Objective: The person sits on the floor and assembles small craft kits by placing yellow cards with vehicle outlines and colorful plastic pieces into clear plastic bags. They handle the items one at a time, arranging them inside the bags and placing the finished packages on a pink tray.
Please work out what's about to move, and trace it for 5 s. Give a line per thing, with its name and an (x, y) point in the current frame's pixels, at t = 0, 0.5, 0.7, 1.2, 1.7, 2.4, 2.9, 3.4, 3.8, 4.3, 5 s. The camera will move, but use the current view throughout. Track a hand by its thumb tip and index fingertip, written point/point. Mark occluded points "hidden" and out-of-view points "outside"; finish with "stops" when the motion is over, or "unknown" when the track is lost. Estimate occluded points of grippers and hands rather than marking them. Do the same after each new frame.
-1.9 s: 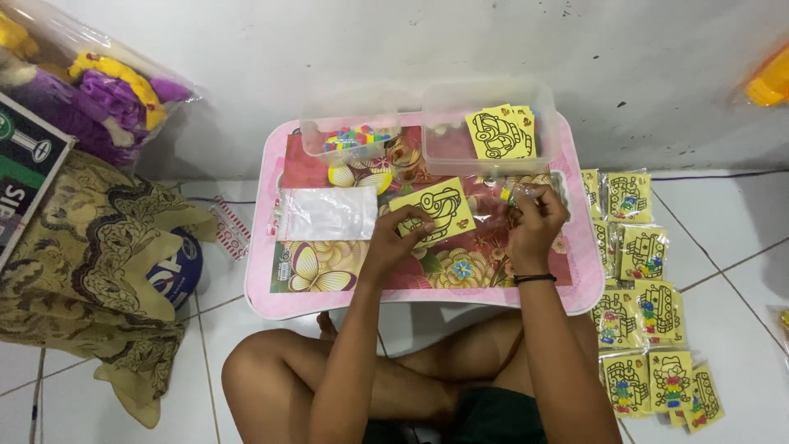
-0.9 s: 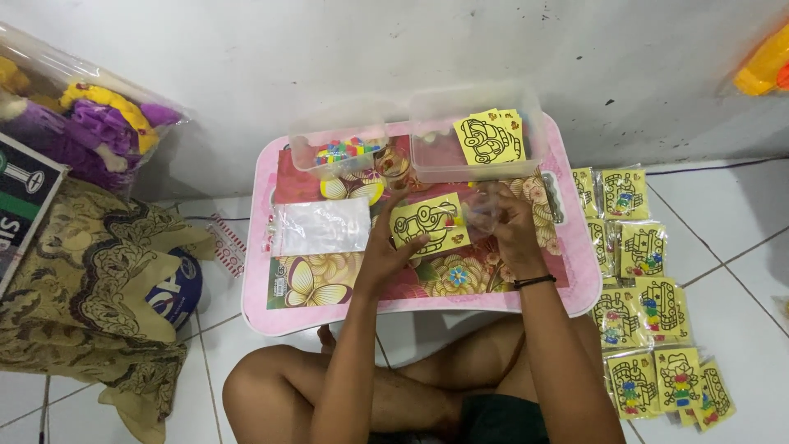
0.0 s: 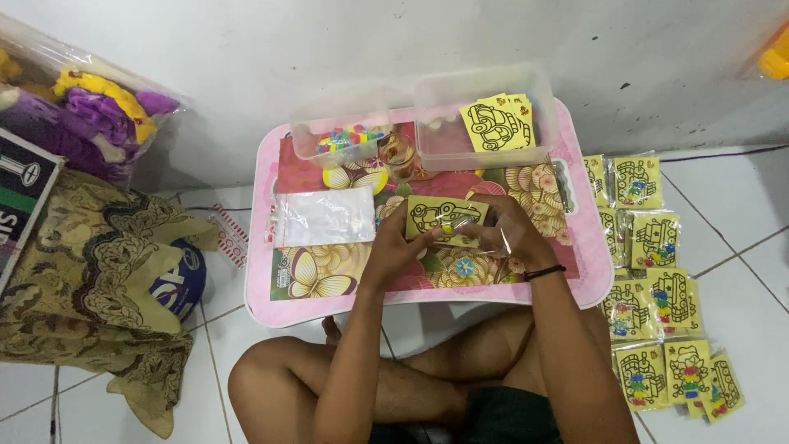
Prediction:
yellow card with vehicle outline: (445, 222) (447, 220) (442, 219) (446, 220) (445, 222) (447, 231) (448, 235) (448, 236) (446, 235) (444, 234) (402, 216)
clear plastic bag: (466, 227) (467, 225) (464, 224) (466, 225) (464, 226) (465, 232) (467, 235) (466, 237) (464, 235) (463, 234) (422, 208)
bunch of colorful plastic pieces: (446, 229) (447, 233) (445, 233) (443, 236) (440, 238) (442, 224) (438, 226) (438, 224) (435, 224) (434, 223) (391, 211)
left hand: (438, 233)/(432, 210) (438, 238)/(429, 209) (434, 232)/(424, 204) (435, 241)/(428, 205) (435, 238)/(428, 203) (434, 232)/(430, 220) (436, 239)/(434, 222) (430, 233)/(428, 228) (433, 233)/(430, 226) (430, 234)/(428, 225) (388, 219)/(384, 212)
right hand: (461, 232)/(460, 209) (462, 239)/(465, 208) (467, 236)/(461, 214) (450, 241)/(459, 222) (449, 242)/(458, 228) (459, 223)/(462, 221) (447, 236)/(453, 220) (453, 234)/(453, 214) (454, 230)/(456, 214) (454, 226)/(457, 214) (484, 191)/(472, 200)

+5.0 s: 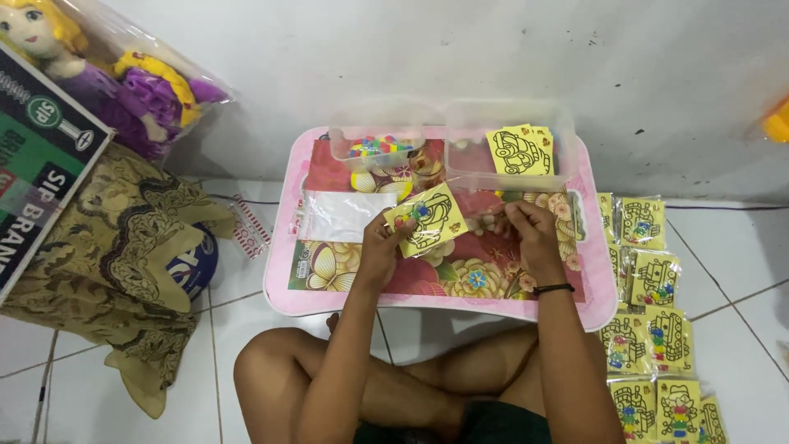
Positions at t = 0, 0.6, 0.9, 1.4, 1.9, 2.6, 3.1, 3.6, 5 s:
clear plastic bag: (446, 215) (432, 205) (433, 206) (436, 206) (437, 205) (451, 222) stops
right hand: (507, 205)/(495, 213) (460, 204)/(450, 168) (443, 181)/(462, 194) (444, 181)/(439, 181) (470, 170)/(447, 155) (518, 200)/(515, 204) (476, 219)/(476, 218) (468, 229)/(471, 222) (514, 204)/(467, 197)

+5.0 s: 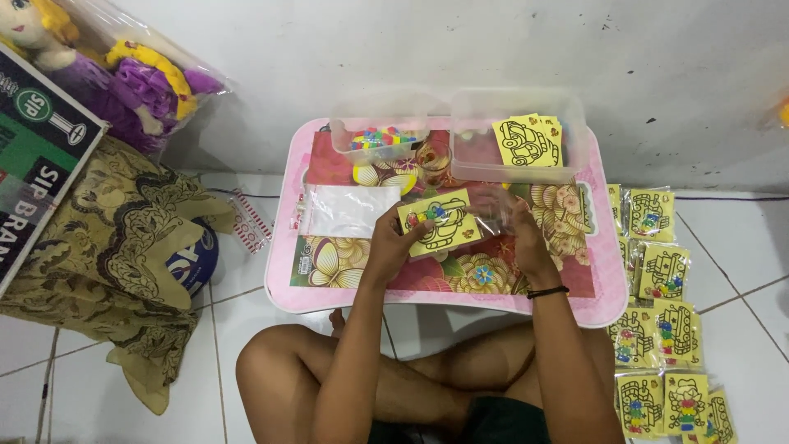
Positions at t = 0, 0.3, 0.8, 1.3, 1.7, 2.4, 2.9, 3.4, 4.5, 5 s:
yellow card with vehicle outline: (439, 222) (436, 220) (439, 225) (439, 223) (464, 225) (456, 244) (458, 246) (460, 245) stops
clear plastic bag: (456, 218) (454, 216) (457, 221) (457, 219) (474, 215) (459, 230) (461, 234) stops
bunch of colorful plastic pieces: (430, 215) (425, 212) (431, 216) (429, 214) (452, 230) (454, 255) (456, 257) (456, 257) (458, 256) (463, 255)
left hand: (431, 225)/(423, 213) (428, 223)/(419, 211) (431, 226)/(424, 213) (429, 223)/(423, 213) (435, 226)/(437, 221) (439, 234)/(432, 197) (440, 238)/(439, 199) (439, 237)/(439, 203) (436, 234)/(441, 217) (438, 232)/(440, 217)
right hand: (524, 199)/(473, 191) (523, 198)/(482, 182) (513, 204)/(471, 195) (507, 203)/(479, 195) (507, 198)/(537, 176) (472, 230)/(472, 202) (471, 230)/(474, 205) (477, 228)/(480, 213) (479, 227)/(481, 218) (481, 220)/(484, 211)

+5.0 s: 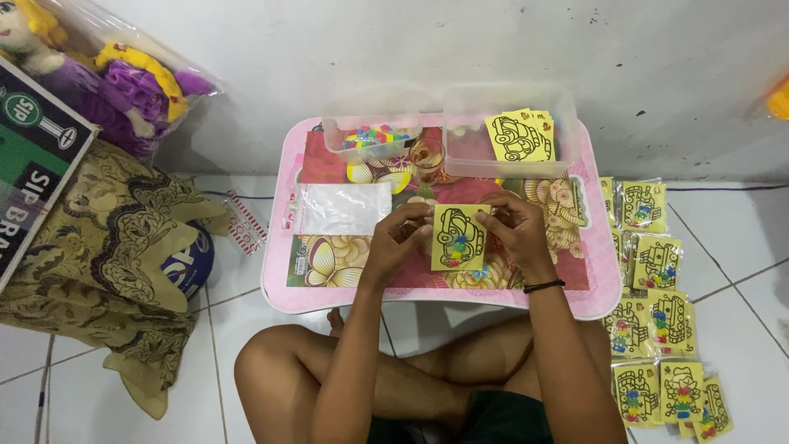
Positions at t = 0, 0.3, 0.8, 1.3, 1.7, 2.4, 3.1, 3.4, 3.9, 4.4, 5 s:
yellow card with vehicle outline: (460, 238) (458, 238) (452, 239) (451, 243) (461, 244) (450, 231) (452, 236) (459, 235) (472, 222) (634, 241) (668, 217)
clear plastic bag: (460, 231) (458, 230) (452, 234) (451, 240) (461, 241) (450, 231) (452, 235) (459, 234) (472, 222) (634, 241) (668, 217)
bunch of colorful plastic pieces: (459, 250) (457, 251) (452, 251) (449, 256) (462, 257) (451, 243) (452, 248) (459, 247) (470, 235) (625, 252) (660, 226)
left hand: (433, 228)/(435, 213) (428, 224)/(429, 217) (423, 221)/(409, 188) (426, 223)/(427, 204) (427, 221)/(429, 219) (417, 213)/(414, 196) (423, 216)/(419, 201) (426, 218)/(421, 203) (425, 215)/(425, 205) (426, 217)/(432, 216) (429, 217)/(434, 213)
right hand: (476, 215)/(479, 206) (473, 218)/(474, 199) (470, 223)/(471, 196) (468, 222)/(474, 210) (474, 215)/(479, 201) (482, 237)/(476, 183) (470, 223)/(474, 182) (478, 211)/(481, 192) (493, 212)/(485, 203) (665, 253)/(671, 234) (684, 227)/(692, 215)

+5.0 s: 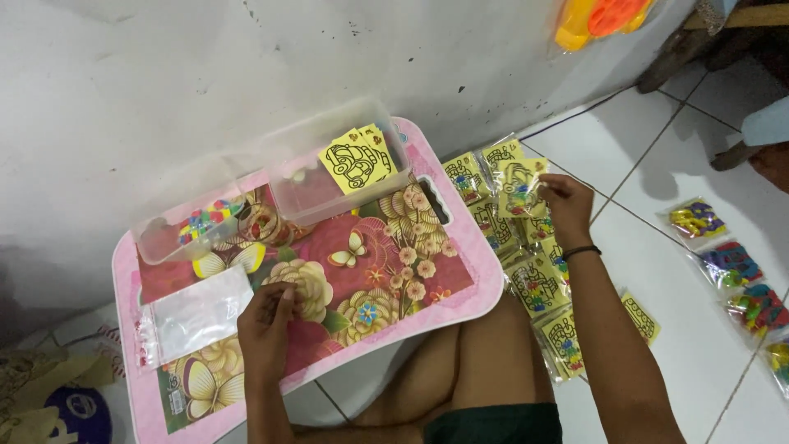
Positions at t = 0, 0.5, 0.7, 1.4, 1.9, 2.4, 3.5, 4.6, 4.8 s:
yellow card with vehicle outline: (523, 187) (509, 164) (508, 163) (489, 189) stops
clear plastic bag: (523, 187) (509, 164) (508, 163) (489, 188) stops
bunch of colorful plastic pieces: (521, 197) (507, 172) (515, 178) (493, 196) stops
clear plastic bag: hidden hidden hidden (169, 339) (181, 331) (183, 328) (177, 336) (193, 329) (206, 323)
left hand: (290, 295)/(295, 288) (289, 291)/(295, 283) (290, 290)/(296, 285) (215, 328)/(207, 316) (225, 331)/(217, 309) (231, 321)/(223, 308) (225, 326)/(220, 316) (240, 318)/(226, 307) (237, 318)/(225, 307)
right hand: (540, 191)/(541, 178) (499, 177)/(491, 164) (503, 182)/(499, 171) (325, 317)/(318, 308) (245, 295)/(260, 285) (246, 287)/(255, 282) (248, 289)/(248, 273) (261, 277)/(244, 277) (274, 273)/(253, 270)

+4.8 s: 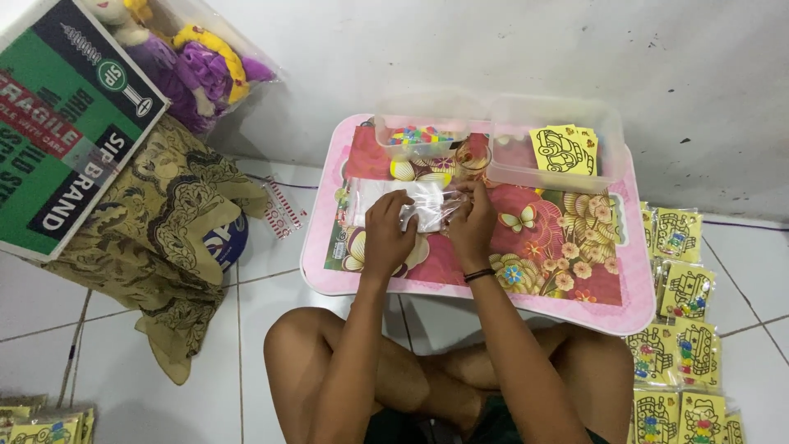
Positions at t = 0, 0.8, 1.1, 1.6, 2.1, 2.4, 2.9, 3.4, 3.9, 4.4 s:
clear plastic bag: (420, 205) (521, 217) (531, 217) (509, 221) (501, 250) (497, 256) (497, 262) (506, 261) (509, 264) (505, 268)
left hand: (417, 218)/(414, 205) (414, 217)/(416, 211) (454, 245)/(457, 251) (476, 205)/(485, 208) (487, 249)/(490, 250) (488, 247)/(490, 252) (497, 254)/(492, 256) (498, 252)/(492, 255) (496, 253)/(485, 250) (497, 247)/(487, 252)
right hand: (467, 200)/(455, 188) (549, 230)/(549, 217) (553, 228)/(557, 211) (533, 236)/(532, 210) (517, 242)/(533, 199) (515, 245)/(532, 204) (525, 236)/(535, 202) (540, 228)/(546, 202) (526, 244)/(527, 217) (513, 244)/(513, 221)

